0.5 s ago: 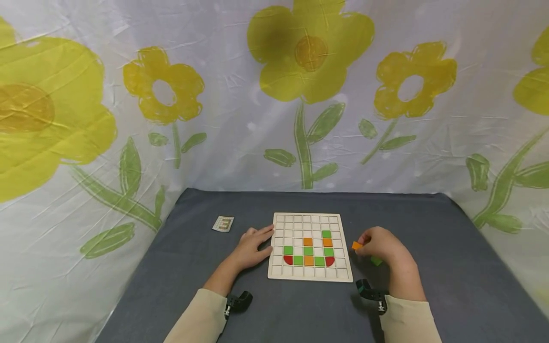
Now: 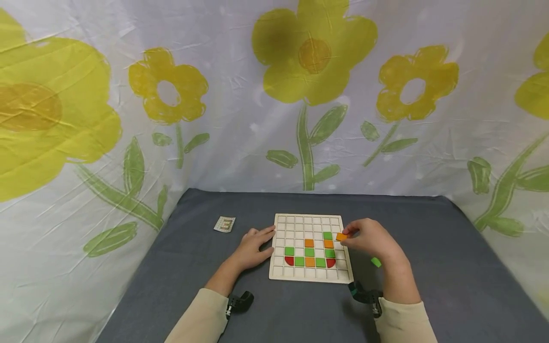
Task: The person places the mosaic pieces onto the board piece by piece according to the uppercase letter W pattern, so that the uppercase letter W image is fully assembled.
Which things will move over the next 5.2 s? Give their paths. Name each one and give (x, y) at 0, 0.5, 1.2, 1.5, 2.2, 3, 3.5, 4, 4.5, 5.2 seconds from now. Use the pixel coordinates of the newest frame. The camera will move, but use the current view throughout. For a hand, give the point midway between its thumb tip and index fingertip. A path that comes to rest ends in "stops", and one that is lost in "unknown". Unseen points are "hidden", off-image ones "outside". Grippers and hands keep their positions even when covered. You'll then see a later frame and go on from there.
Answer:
orange square mosaic tile: (341, 237) (318, 228) (294, 232) (292, 238) (288, 242) stops
green square mosaic tile: (376, 262) (376, 262) (376, 262) (376, 262) (376, 262) (376, 262) (376, 262) (376, 262) (376, 255) (366, 230)
right hand: (334, 239) (311, 229) (288, 233) (286, 238) (285, 240) (296, 235) (328, 230) (363, 249) (369, 256) (357, 231)

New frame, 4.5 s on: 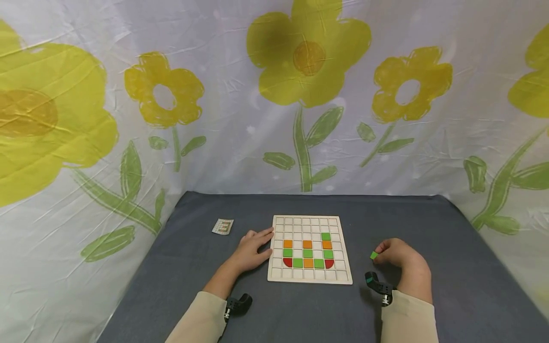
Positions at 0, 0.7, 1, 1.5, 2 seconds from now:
green square mosaic tile: (374, 255) (364, 231) (345, 224) (308, 226) (292, 232)
right hand: (367, 257) (355, 232) (337, 224) (302, 227) (286, 232)

